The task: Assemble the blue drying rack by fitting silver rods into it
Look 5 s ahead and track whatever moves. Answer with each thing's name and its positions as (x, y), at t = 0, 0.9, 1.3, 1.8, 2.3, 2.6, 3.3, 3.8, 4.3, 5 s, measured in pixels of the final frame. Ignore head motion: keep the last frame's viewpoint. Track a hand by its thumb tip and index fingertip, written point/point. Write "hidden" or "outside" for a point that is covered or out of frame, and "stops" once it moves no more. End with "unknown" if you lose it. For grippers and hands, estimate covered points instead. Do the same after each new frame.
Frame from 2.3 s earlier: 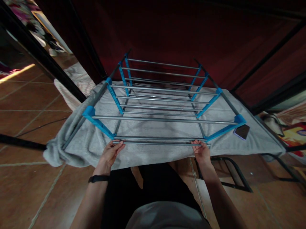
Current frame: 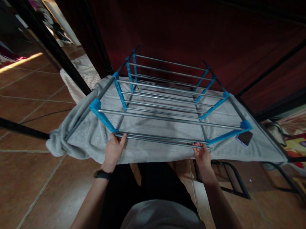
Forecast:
left hand: (127, 137)/(119, 137) (128, 142)/(126, 140) (129, 144)/(127, 141) (131, 142)/(128, 140) (130, 142)/(128, 140) (130, 142)/(128, 139) (130, 142)/(127, 141) (128, 143)/(125, 141) (126, 143)/(123, 141) (116, 135)/(115, 138)
right hand: (202, 144)/(203, 145) (203, 145)/(202, 145) (203, 145)/(202, 145) (204, 145)/(203, 146) (209, 147)/(205, 147) (209, 145)/(205, 147) (208, 145)/(204, 146) (208, 146)/(204, 146) (208, 147)/(206, 146) (206, 144)/(206, 144)

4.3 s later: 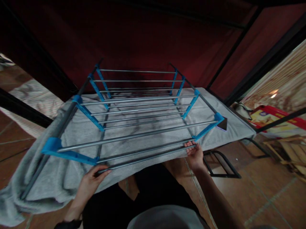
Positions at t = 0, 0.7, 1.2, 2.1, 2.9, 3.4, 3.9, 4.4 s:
left hand: (111, 171)/(108, 169) (96, 168)/(97, 170) (96, 163)/(96, 169) (112, 164)/(114, 162) (134, 158)/(133, 156) (138, 158)/(138, 155) (137, 157)/(137, 156) (137, 156)/(135, 157)
right hand: (196, 144)/(194, 143) (194, 142)/(194, 142) (197, 142)/(195, 142) (179, 146)/(180, 145) (172, 148)/(172, 148) (173, 146)/(173, 148) (173, 146)/(172, 148) (173, 145)/(170, 147)

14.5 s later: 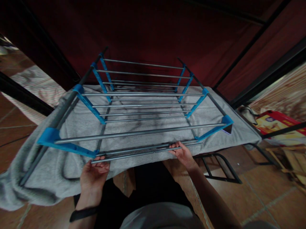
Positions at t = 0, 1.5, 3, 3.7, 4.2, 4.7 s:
left hand: (93, 162)/(95, 160) (86, 164)/(90, 161) unknown
right hand: (179, 143)/(178, 145) (182, 144)/(182, 146) (189, 144)/(189, 145) stops

